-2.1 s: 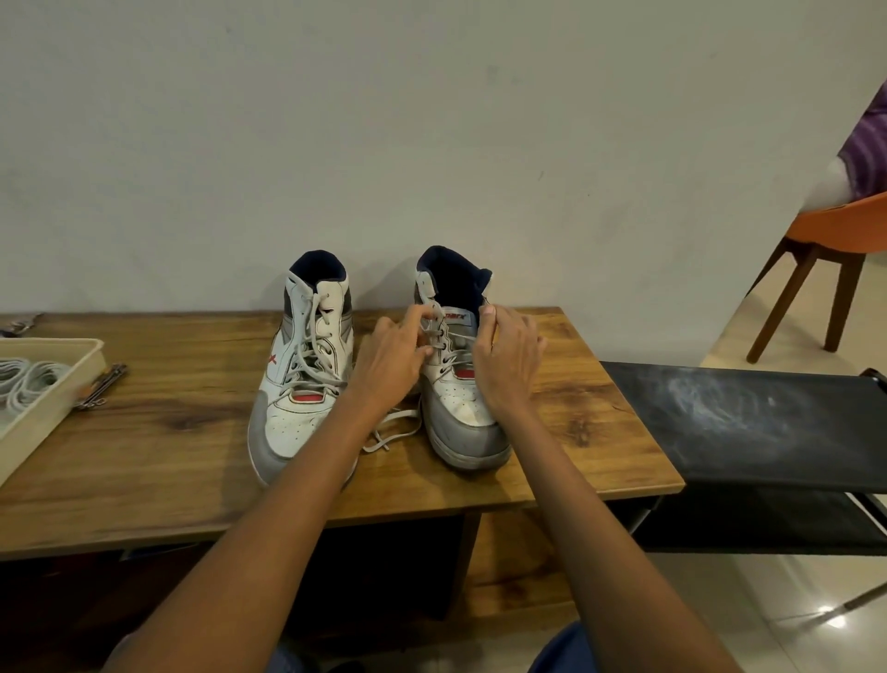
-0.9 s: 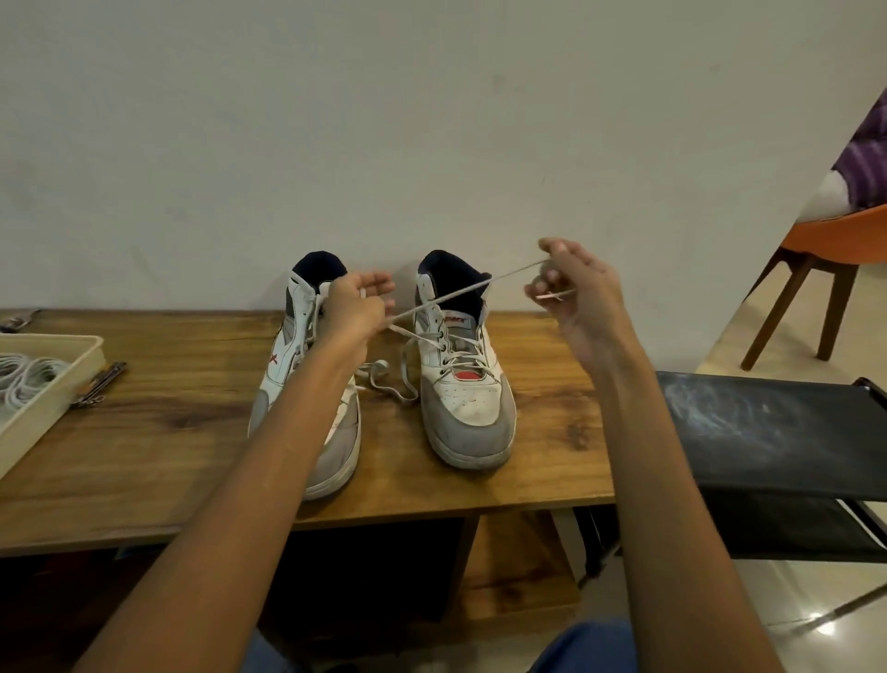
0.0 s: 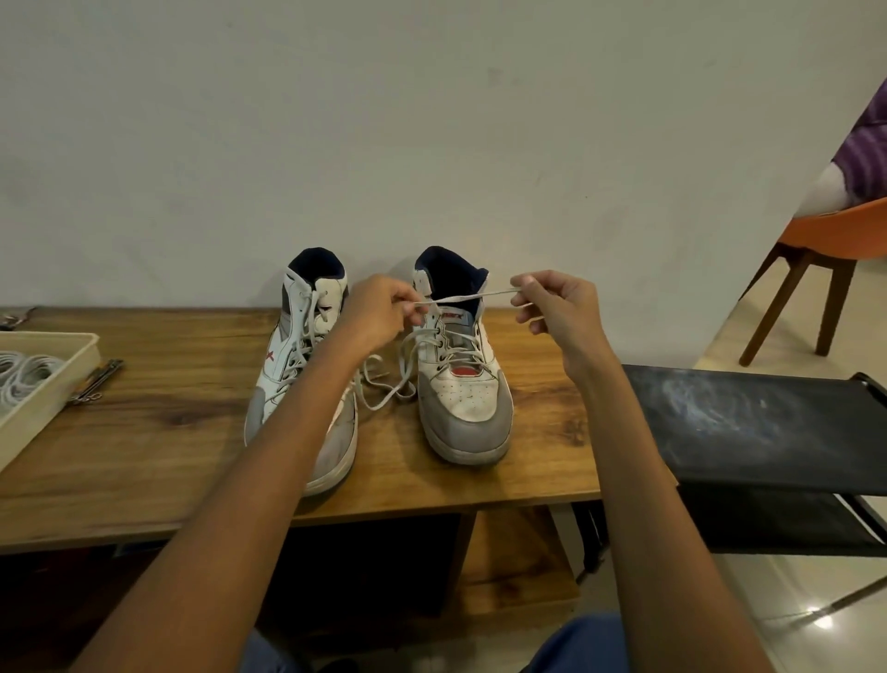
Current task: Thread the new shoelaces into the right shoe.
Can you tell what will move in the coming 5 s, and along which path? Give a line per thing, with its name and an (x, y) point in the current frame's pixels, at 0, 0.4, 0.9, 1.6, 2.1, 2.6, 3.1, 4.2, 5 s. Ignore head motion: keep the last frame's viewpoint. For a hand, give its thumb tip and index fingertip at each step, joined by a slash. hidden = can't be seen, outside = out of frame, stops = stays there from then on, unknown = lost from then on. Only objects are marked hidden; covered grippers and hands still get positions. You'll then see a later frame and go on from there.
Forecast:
white shoelace: (441, 327) (445, 335) (444, 333) (450, 343) (467, 351) (474, 352) (474, 352) (477, 353) (464, 343)
left hand: (410, 303)/(425, 303) (445, 291)/(457, 294) (437, 281)/(434, 297) (453, 314)/(453, 308) (467, 318)/(468, 315) (462, 316)/(462, 329) (461, 315)/(459, 327) (465, 318)/(466, 327) (435, 309)/(439, 293)
right hand: (523, 279)/(510, 283) (480, 289)/(481, 295) (499, 273)/(499, 290) (475, 325)/(474, 350) (479, 328)/(471, 334) (480, 330)/(473, 333) (482, 328)/(474, 331) (482, 330)/(476, 332) (580, 303)/(573, 298)

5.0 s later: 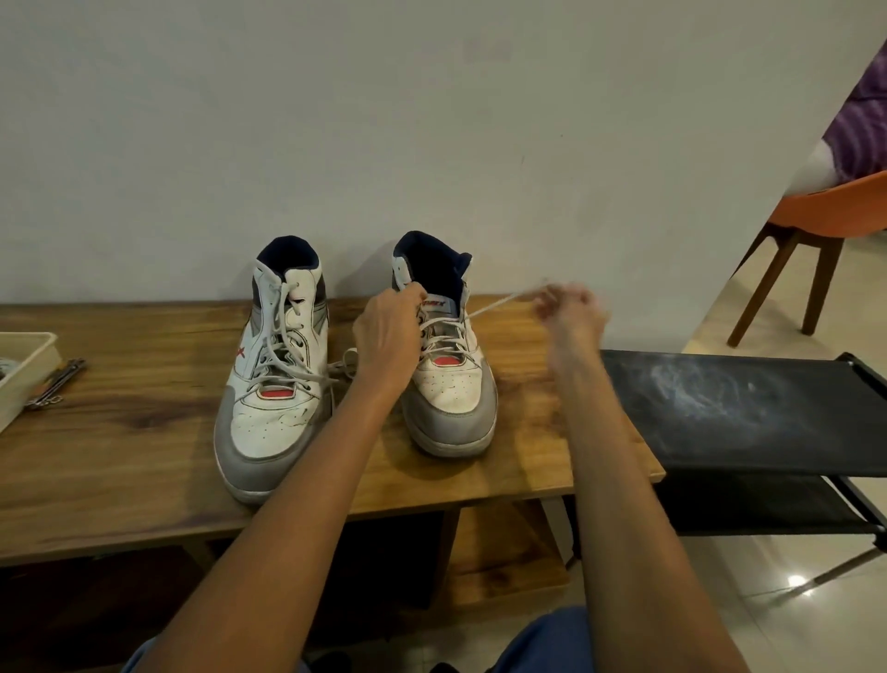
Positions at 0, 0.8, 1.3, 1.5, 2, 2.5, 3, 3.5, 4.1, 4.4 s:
left hand: (414, 299)/(418, 282) (401, 289)/(416, 302) (403, 289)/(415, 302) (407, 290)/(418, 301) (415, 299)/(411, 284) (445, 311)/(440, 306) (450, 313)/(439, 304) (403, 269)/(415, 267) (417, 305)/(417, 308) (415, 311)/(414, 311)
right hand: (565, 289)/(557, 284) (667, 279)/(649, 291) (496, 283)/(492, 295) (481, 289)/(478, 301) (474, 304)/(475, 304) (474, 311)/(470, 319) (479, 310)/(473, 320) (501, 311)/(508, 335) (442, 287)/(440, 294) (440, 307)/(436, 311)

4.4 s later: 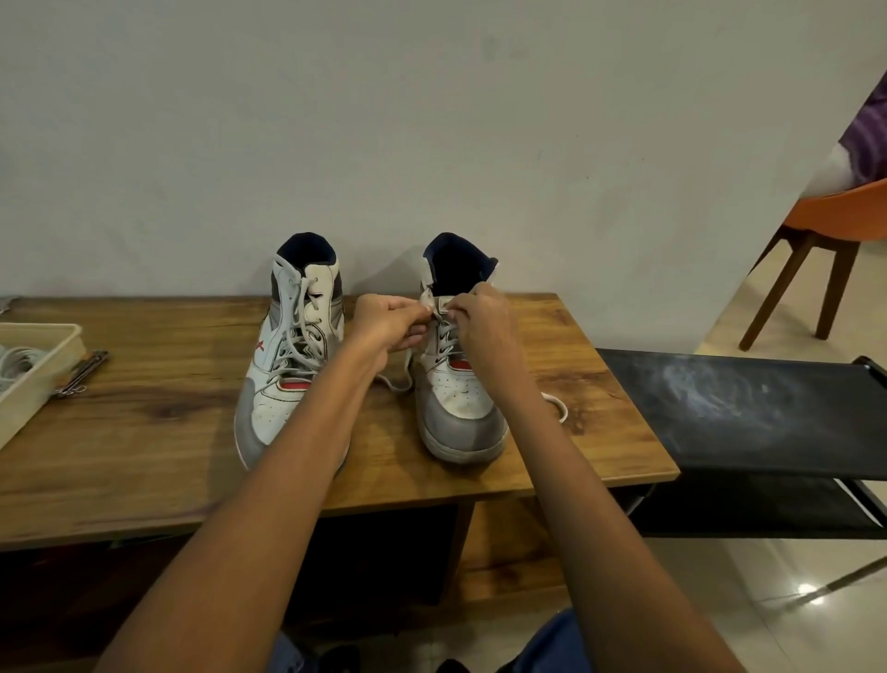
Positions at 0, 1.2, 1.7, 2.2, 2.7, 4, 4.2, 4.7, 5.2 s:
white shoelace: (445, 336) (437, 324) (454, 332) (451, 333) (445, 327) (439, 336) (439, 334) (459, 336) (406, 324)
left hand: (431, 307)/(429, 308) (380, 279)/(391, 279) (404, 275)/(415, 283) (428, 295)/(403, 288) (367, 257)/(376, 264) (418, 303)/(418, 291) (423, 313)/(419, 297) (443, 326)/(434, 304) (403, 237)/(402, 209)
right hand: (455, 304)/(451, 308) (476, 312)/(462, 274) (511, 302)/(499, 271) (507, 316)/(495, 280) (511, 312)/(498, 282) (456, 308)/(455, 305) (453, 312)/(458, 307) (476, 310)/(478, 305) (433, 263)/(448, 248)

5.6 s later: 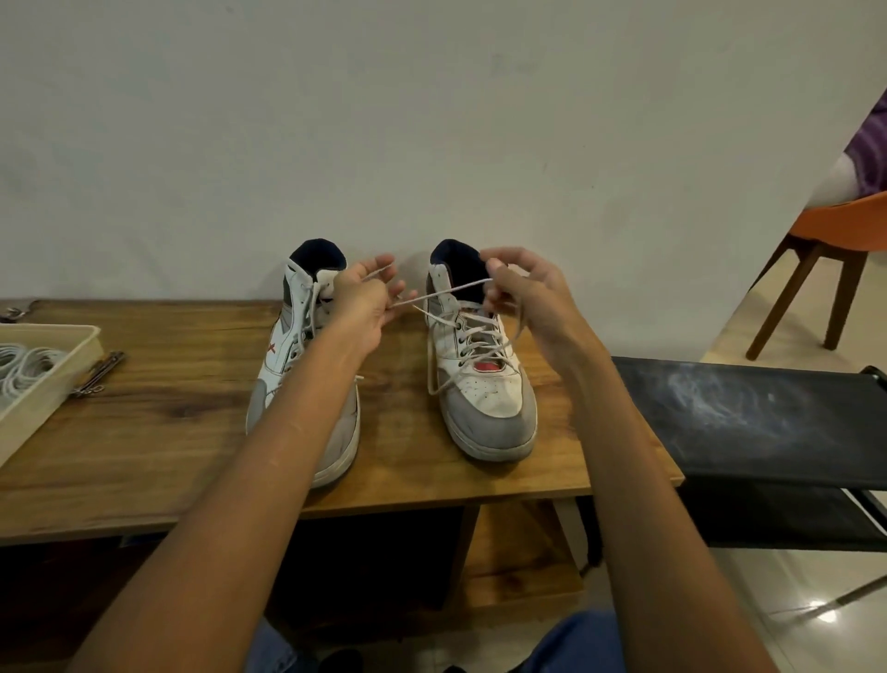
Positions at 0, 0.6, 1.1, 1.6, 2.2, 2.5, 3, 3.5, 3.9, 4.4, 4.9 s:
white shoelace: (455, 319) (414, 342) (457, 327) (457, 326) (461, 343) (463, 337) (472, 337) (479, 346) (480, 346) (483, 349) (464, 346)
left hand: (388, 294)/(395, 260) (397, 234)/(400, 229) (432, 335)/(400, 299) (447, 234)/(469, 262) (495, 277)/(498, 261) (477, 296)/(484, 289) (475, 287)/(473, 287) (477, 294)/(474, 291) (473, 298)/(474, 296) (480, 304)/(478, 302) (449, 273)/(449, 267)
right hand: (486, 268)/(477, 261) (406, 313)/(417, 309) (505, 245)/(489, 254) (489, 262)/(475, 280) (481, 276)/(479, 287) (496, 291)/(495, 295) (502, 302)/(498, 308) (496, 318)/(492, 321) (495, 319)/(493, 320) (496, 321)/(487, 320) (505, 320)/(500, 328)

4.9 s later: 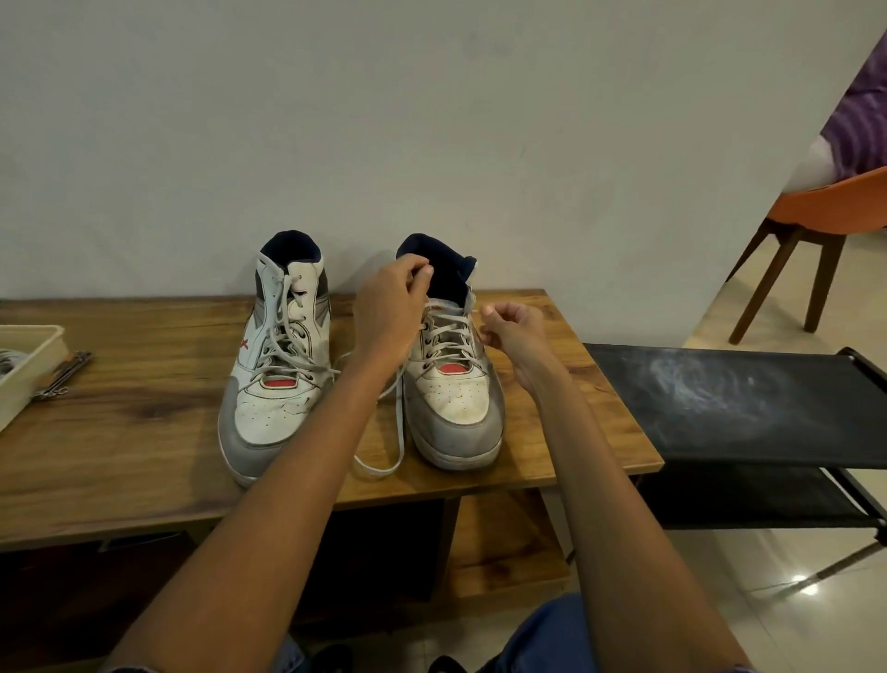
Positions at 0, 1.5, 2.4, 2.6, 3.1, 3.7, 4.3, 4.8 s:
left hand: (425, 263)/(425, 257) (405, 313)/(404, 312) (424, 299)/(419, 304) (421, 309)/(419, 306) (413, 297)/(414, 301) (350, 241)/(370, 251) (390, 249)/(365, 248) (348, 252)/(360, 259)
right hand: (484, 310)/(479, 318) (486, 304)/(484, 313) (455, 297)/(439, 291) (438, 301)/(431, 297) (430, 300)/(425, 294) (481, 304)/(461, 287) (492, 311)/(463, 295) (486, 302)/(461, 294)

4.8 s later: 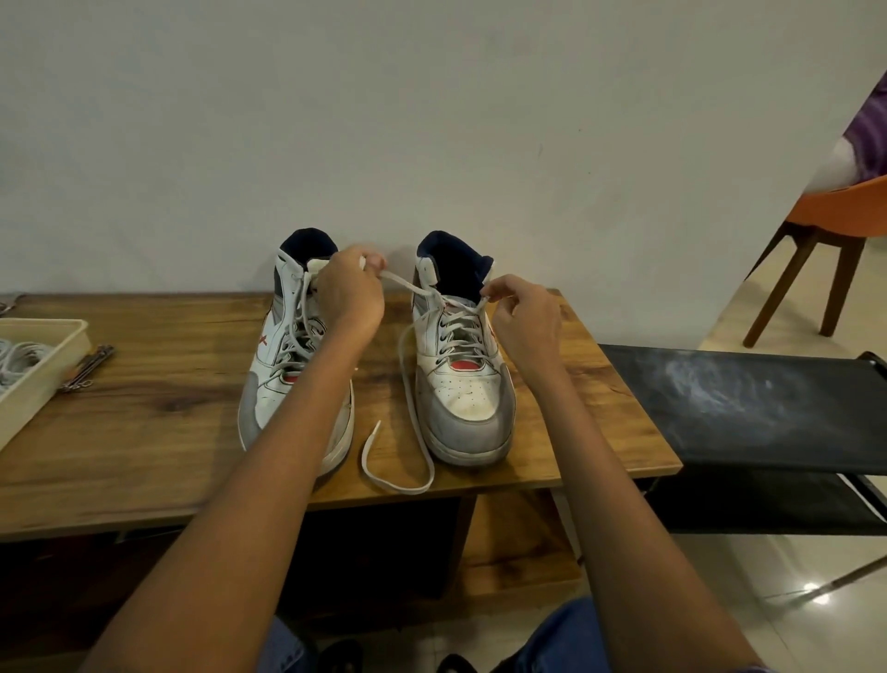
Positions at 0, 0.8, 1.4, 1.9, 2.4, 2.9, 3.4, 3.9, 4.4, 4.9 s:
white shoelace: (446, 325) (442, 332) (450, 331) (437, 330) (439, 306) (456, 324) (459, 333) (469, 331) (471, 328) (455, 324)
left hand: (367, 250)/(378, 257) (427, 294)/(423, 295) (410, 283)/(412, 280) (419, 249)/(402, 232) (362, 284)/(377, 263) (467, 256)/(469, 246) (463, 285)/(464, 277) (465, 283)/(466, 278) (471, 276)/(475, 279) (392, 295)/(404, 273)
right hand: (503, 301)/(478, 293) (454, 300)/(456, 297) (460, 295)/(454, 295) (483, 258)/(484, 275) (525, 223)/(513, 225) (476, 251)/(465, 254) (473, 295)/(470, 321) (477, 304)/(477, 301) (498, 299)/(493, 301) (482, 309)/(498, 335)

